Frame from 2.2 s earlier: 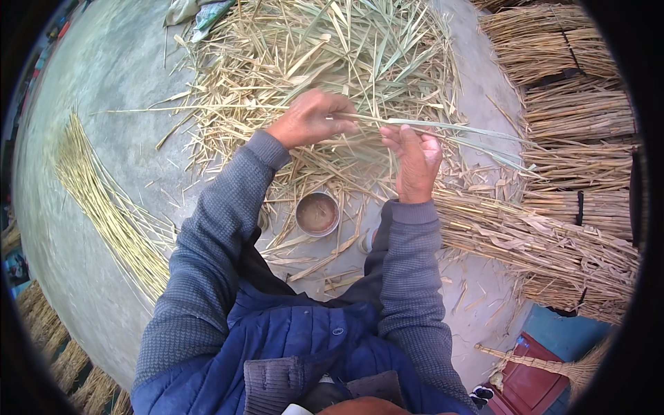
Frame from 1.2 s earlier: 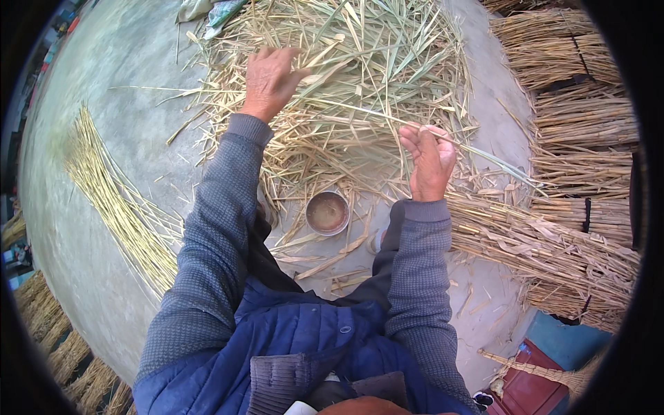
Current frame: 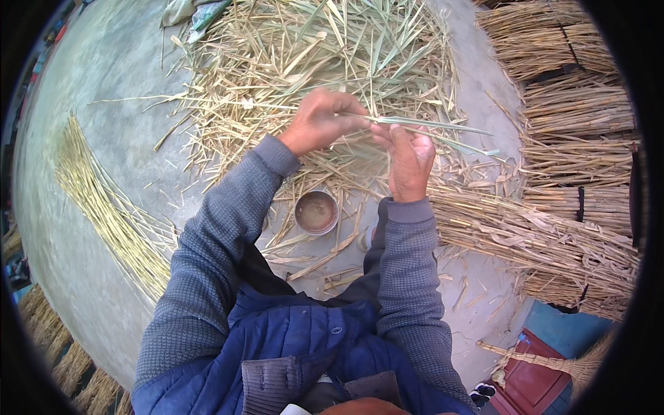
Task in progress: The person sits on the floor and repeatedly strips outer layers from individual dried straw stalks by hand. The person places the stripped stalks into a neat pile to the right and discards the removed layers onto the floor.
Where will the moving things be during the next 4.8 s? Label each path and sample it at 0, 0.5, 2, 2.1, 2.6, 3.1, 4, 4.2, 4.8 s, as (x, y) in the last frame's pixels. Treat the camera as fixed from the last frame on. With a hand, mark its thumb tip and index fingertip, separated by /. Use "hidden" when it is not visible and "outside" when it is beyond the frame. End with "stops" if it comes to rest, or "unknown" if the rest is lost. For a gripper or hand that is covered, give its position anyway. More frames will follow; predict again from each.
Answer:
thin dried straw stalk: (301, 108) (299, 107) (268, 100) (266, 101) (254, 101) (254, 111) (160, 109) (138, 139) hidden
left hand: (366, 122)/(360, 113) (342, 106)/(337, 86) (336, 103)/(332, 90) (345, 117)/(339, 110) (339, 120)/(333, 111) (355, 117)/(349, 114) (289, 112)/(282, 112) (220, 143)/(216, 142) (164, 317)/(165, 313)
right hand: (395, 125)/(395, 121) (392, 121)/(389, 121) (390, 120)/(389, 116) (389, 118)/(387, 115) (400, 120)/(392, 115) (385, 122)/(380, 118) (414, 118)/(409, 115) (405, 115)/(400, 114) (418, 132)/(414, 128)

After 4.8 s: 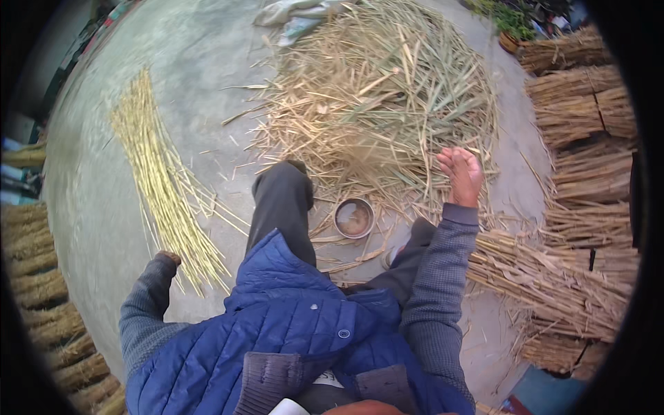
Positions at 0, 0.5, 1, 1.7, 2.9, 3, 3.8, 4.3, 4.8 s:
long dried straw stalk: hidden hidden hidden (512, 202) (467, 150) (468, 150) (495, 168) (476, 159) (462, 159)
left hand: (172, 270)/(174, 268) (232, 217)/(228, 212) (224, 225)/(224, 219) (272, 147)/(270, 140) (380, 115)/(379, 99) (388, 124)/(390, 107) (402, 132)/(399, 126) (393, 137)/(391, 131) (363, 79)/(361, 81)
right hand: (457, 150)/(455, 149) (478, 260)/(479, 258) (515, 280)/(514, 287) (519, 200)/(516, 200) (480, 144)/(474, 152) (480, 144)/(474, 152) (464, 140)/(456, 146) (462, 146)/(459, 147) (453, 150)/(450, 150)

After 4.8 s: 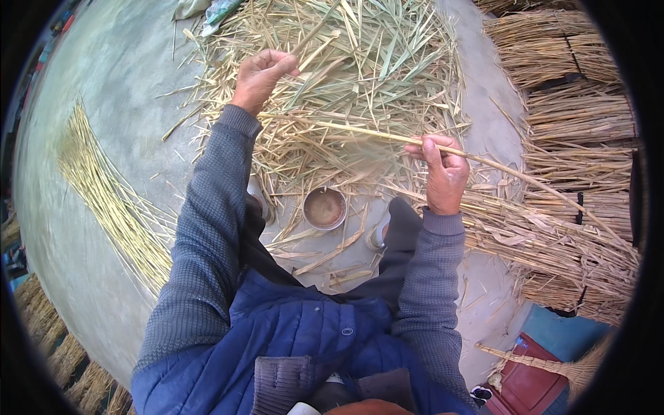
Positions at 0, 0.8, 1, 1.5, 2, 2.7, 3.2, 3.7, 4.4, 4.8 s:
long dried straw stalk: (441, 148) (432, 126) (426, 128) (428, 134) (420, 136) (415, 132) (414, 129) (419, 132) (411, 128) (414, 130)
left hand: (298, 63)/(296, 65) (315, 116)/(312, 101) (351, 121)/(348, 106) (360, 121)/(359, 115) (286, 56)/(284, 55) (300, 73)/(297, 74) (328, 118)/(327, 110) (328, 89)/(321, 72) (360, 128)/(357, 118) (349, 117)/(347, 101)
right hand: (429, 140)/(425, 137) (442, 123)/(436, 124) (424, 120)/(418, 122) (420, 124)/(416, 125) (430, 128)/(425, 132) (439, 127)/(432, 132) (442, 124)/(432, 131) (424, 123)/(417, 128) (407, 121)/(402, 118) (414, 125)/(409, 123)

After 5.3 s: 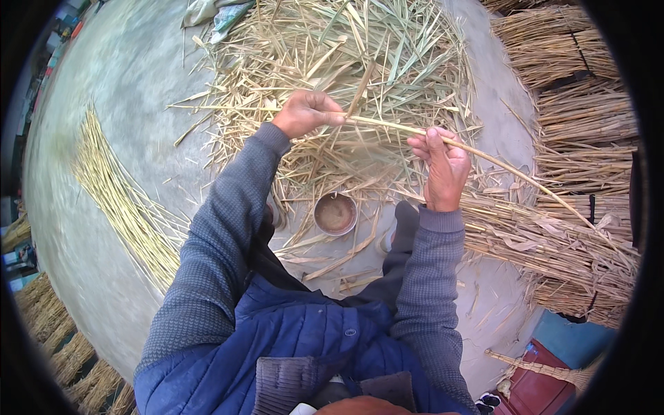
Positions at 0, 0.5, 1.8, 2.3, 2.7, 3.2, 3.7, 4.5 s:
long dried straw stalk: (417, 131) (423, 137) (396, 126) (396, 125) (387, 114) (373, 118) (378, 118) (353, 106)
left hand: (339, 119)/(338, 115) (355, 109)/(349, 94) (354, 133)/(351, 119) (328, 91)/(317, 77) (324, 108)/(319, 103) (378, 126)/(373, 118) (359, 118)/(353, 115) (352, 113)/(346, 106)
right hand: (434, 131)/(428, 129) (425, 133)/(421, 132) (442, 125)/(435, 129) (442, 128)/(437, 128) (446, 123)/(440, 123) (421, 121)/(413, 121) (444, 128)/(434, 131) (444, 125)/(438, 124)

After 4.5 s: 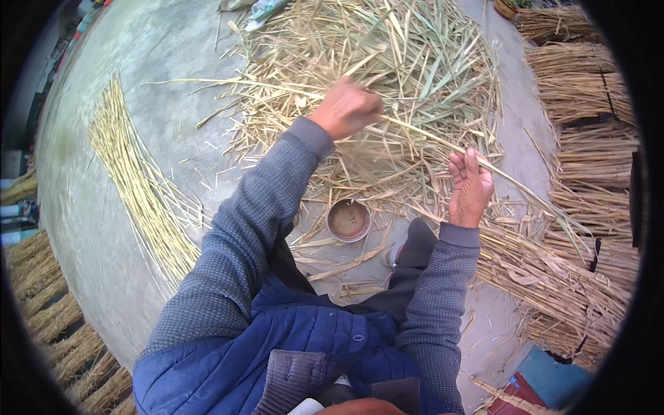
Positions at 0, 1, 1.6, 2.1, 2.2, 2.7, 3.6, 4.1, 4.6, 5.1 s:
long dried straw stalk: (386, 118) (389, 125) (391, 126) (386, 129) (384, 129) (379, 130) (366, 111) (366, 115) (356, 117) (349, 111)
left hand: (385, 125)/(380, 117) (396, 133)/(394, 123) (402, 133)/(394, 120) (401, 145)/(396, 131) (408, 146)/(403, 134) (340, 53)/(337, 54) (381, 123)/(375, 116) (394, 91)/(390, 86) (395, 111)/(389, 97) (418, 138)/(412, 134)
right hand: (472, 152)/(467, 149) (460, 152)/(452, 150) (452, 149)/(445, 146) (449, 149)/(442, 143) (445, 148)/(440, 142) (455, 157)/(451, 152) (463, 159)/(461, 152) (454, 160)/(454, 157) (451, 158)/(451, 153) (452, 156)/(451, 151)

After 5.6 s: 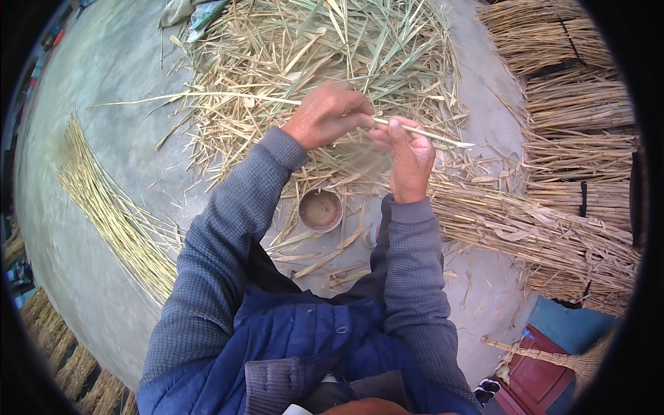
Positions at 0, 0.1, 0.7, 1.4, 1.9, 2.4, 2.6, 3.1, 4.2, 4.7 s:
long dried straw stalk: (288, 102) (284, 99) (264, 100) (257, 105) (250, 100) (267, 103) (237, 101) (134, 191) hidden hidden
left hand: (364, 117)/(358, 107) (363, 118)/(356, 112) (340, 119)/(333, 114) (318, 59)/(316, 63) (330, 117)/(324, 111) (348, 125)/(342, 119) (338, 122)/(331, 117) (200, 212)/(193, 211) (167, 243)/(164, 233) (171, 247)/(168, 238)
right hand: (397, 123)/(395, 119) (403, 123)/(401, 117) (421, 129)/(415, 120) (400, 131)/(398, 128) (415, 126)/(413, 121) (392, 127)/(393, 121) (391, 134)/(393, 129) (385, 123)/(384, 121) (487, 243)/(494, 243) (498, 243)/(501, 243)

